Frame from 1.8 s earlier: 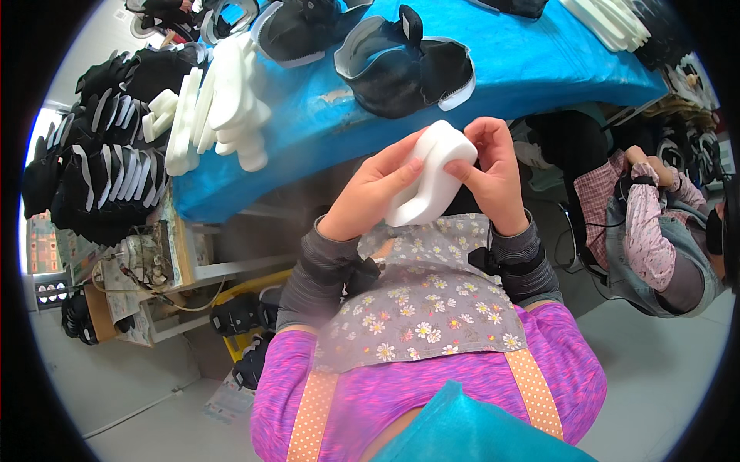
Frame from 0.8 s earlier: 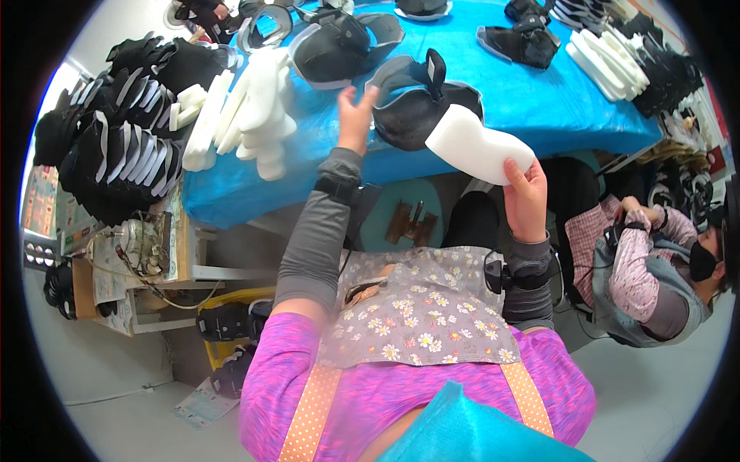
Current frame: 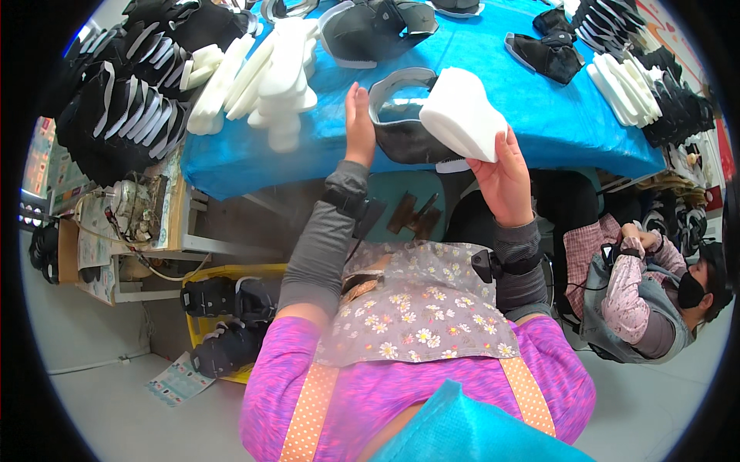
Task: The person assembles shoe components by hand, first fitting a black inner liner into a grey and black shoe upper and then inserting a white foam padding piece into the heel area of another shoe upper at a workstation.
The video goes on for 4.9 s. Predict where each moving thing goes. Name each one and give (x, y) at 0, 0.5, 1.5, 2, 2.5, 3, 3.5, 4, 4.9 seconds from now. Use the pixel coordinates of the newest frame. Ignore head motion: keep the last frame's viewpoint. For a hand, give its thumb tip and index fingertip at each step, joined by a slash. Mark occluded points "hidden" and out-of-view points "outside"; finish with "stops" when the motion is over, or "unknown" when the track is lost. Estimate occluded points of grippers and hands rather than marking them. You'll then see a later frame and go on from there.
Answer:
white foam padding piece: (462, 114) (468, 131) (435, 194) (433, 196) (429, 78) (439, 106) (434, 120) (432, 119) (423, 114)
black shoe upper with grey lining: (414, 122) (439, 107) (439, 107) (439, 107) (424, 125) (436, 135) (438, 131) (437, 132) (456, 123)
left hand: (357, 91)/(358, 84) (420, 103)/(395, 68) (418, 151)/(435, 144) (433, 165)/(445, 160) (382, 88)/(373, 80) (405, 125)/(389, 102) (415, 137)/(395, 106) (415, 137)/(395, 107) (399, 92)/(392, 71)
right hand: (505, 132)/(489, 111) (499, 146)/(506, 130) (459, 191)/(462, 159) (456, 184)/(463, 151) (468, 80)/(468, 59) (462, 122)/(475, 94) (452, 138)/(460, 113) (451, 133)/(458, 109) (439, 126)/(447, 100)

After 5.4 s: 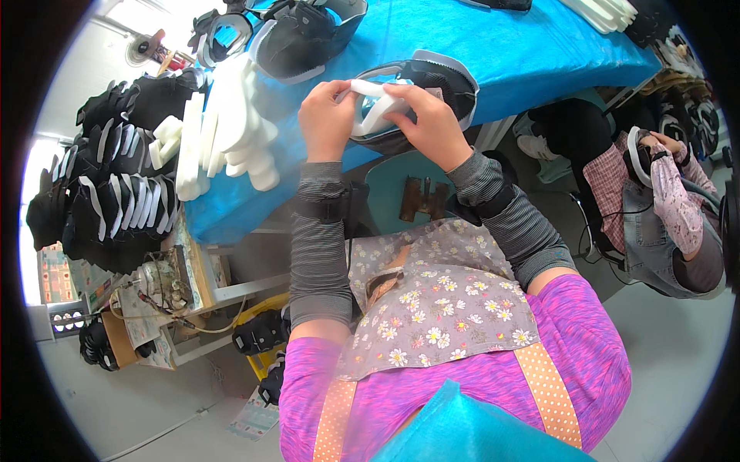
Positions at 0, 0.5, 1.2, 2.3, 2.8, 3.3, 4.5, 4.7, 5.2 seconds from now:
white foam padding piece: (380, 105) (385, 105) (387, 100) (367, 96) (371, 92) (371, 93) (370, 88) (375, 79) (333, 129)
black shoe upper with grey lining: (421, 102) (425, 98) (427, 96) (412, 113) (416, 112) (414, 114) (424, 102) (436, 95) (424, 163)
left hand: (358, 88)/(349, 84) (374, 94)/(374, 69) (390, 90)/(402, 63) (354, 134)/(356, 120) (385, 131)/(371, 85) (389, 130)/(374, 110) (388, 128)/(373, 113) (416, 131)/(392, 115) (385, 177)/(365, 170)
right hand: (390, 113)/(389, 88) (394, 111)/(401, 82) (394, 107)/(407, 83) (397, 112)/(389, 96) (396, 108)/(387, 98) (406, 109)/(391, 98) (398, 109)/(395, 104) (423, 91)/(414, 76) (442, 103)/(429, 118)

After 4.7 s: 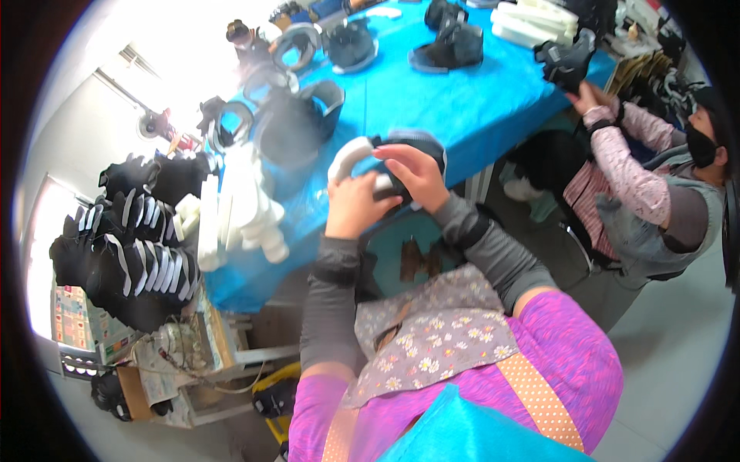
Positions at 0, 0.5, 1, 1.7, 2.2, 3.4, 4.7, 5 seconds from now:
white foam padding piece: (354, 159) (323, 204) (326, 257) (342, 264) (355, 269) hidden (383, 218) (374, 239)
black shoe upper with grey lining: (405, 164) (403, 223) (393, 260) (343, 245) (358, 231) (398, 262) (411, 195) (397, 229)
left hand: (395, 197)/(374, 187) (367, 237)/(350, 233) (329, 253)/(318, 238) (309, 253)/(310, 254) (263, 287)/(271, 286) (341, 246)/(357, 261) (343, 253)/(354, 262) (359, 267)/(371, 278)
right hand: (391, 163)/(382, 152) (415, 169)/(408, 184) (426, 193)/(414, 198) (374, 237)/(388, 235) (479, 167)/(477, 163) (459, 188)/(464, 181) (479, 179)/(477, 177) (440, 259)/(424, 239)

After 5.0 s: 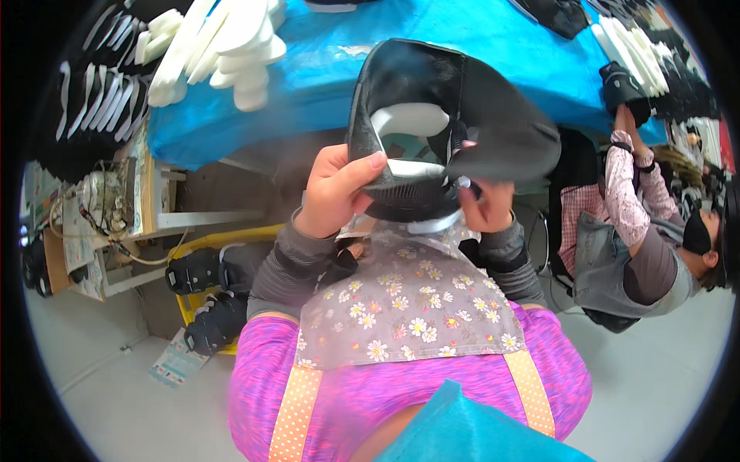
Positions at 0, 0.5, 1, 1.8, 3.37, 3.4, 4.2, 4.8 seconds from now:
white foam padding piece: (408, 129) (424, 137) (456, 156) (423, 129) hidden hidden hidden hidden
black shoe upper with grey lining: (445, 133) (443, 178) (467, 182) (438, 141) (426, 158) (426, 155) (420, 160) (416, 158)
left hand: (385, 157)/(393, 178) (370, 154)/(384, 173) (406, 224)/(392, 224) (391, 149)/(413, 127) (417, 135)/(408, 135) (419, 133)/(410, 133) (416, 138)/(405, 136) (411, 138)/(398, 136)
right hand: (458, 189)/(459, 160) (423, 219)/(422, 177) (452, 197)/(454, 161) (440, 169)/(439, 146) (430, 139)/(436, 147) (432, 138)/(435, 146) (424, 142)/(428, 153) (420, 140)/(429, 151)

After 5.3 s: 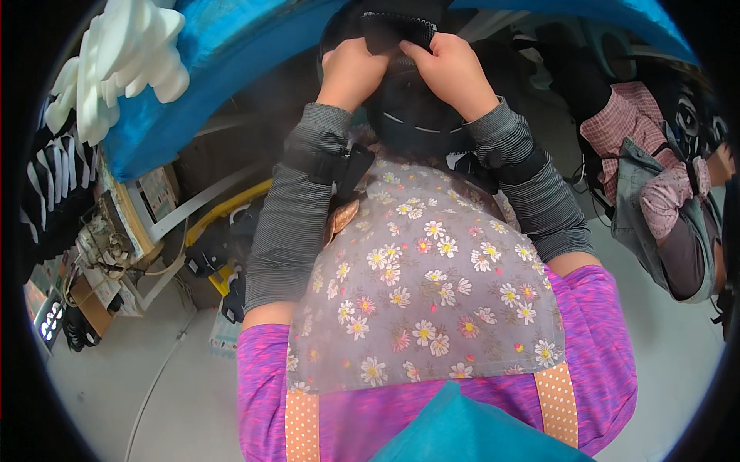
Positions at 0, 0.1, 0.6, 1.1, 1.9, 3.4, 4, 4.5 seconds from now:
left hand: (393, 47)/(381, 51) (393, 48)/(382, 52) (408, 50)/(385, 53) (406, 52)/(392, 53) (406, 44)/(401, 42) (394, 43)/(387, 49) (399, 51)/(390, 51) (402, 47)/(383, 55)
right hand: (399, 46)/(419, 58) (399, 48)/(415, 58) (424, 45)/(422, 47) (419, 43)/(421, 52) (421, 38)/(425, 53) (399, 42)/(414, 49) (401, 47)/(415, 59) (405, 41)/(405, 39)

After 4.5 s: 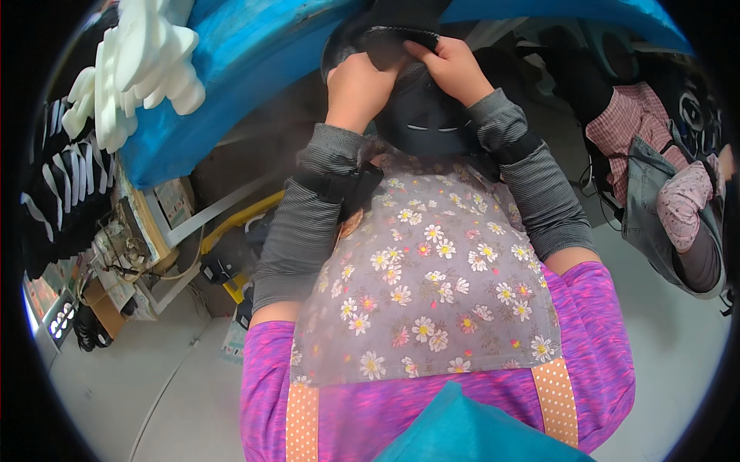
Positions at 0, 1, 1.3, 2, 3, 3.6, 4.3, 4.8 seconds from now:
black shoe upper with grey lining: (409, 79) (409, 73) (407, 79) (402, 83) (397, 84) (395, 68) (396, 74) (401, 86)
left hand: (404, 55)/(388, 64) (336, 83)/(349, 78) (369, 103)/(366, 90) (332, 60)/(322, 59) (351, 111)/(341, 101) (367, 69)/(364, 58) (377, 40)/(371, 30) (391, 30)/(371, 46)
right hand: (407, 49)/(407, 47) (437, 120)/(419, 105) (448, 117)/(428, 95) (444, 113)/(425, 94) (454, 110)/(426, 98) (451, 105)/(432, 80) (445, 101)/(426, 81) (441, 102)/(427, 83)

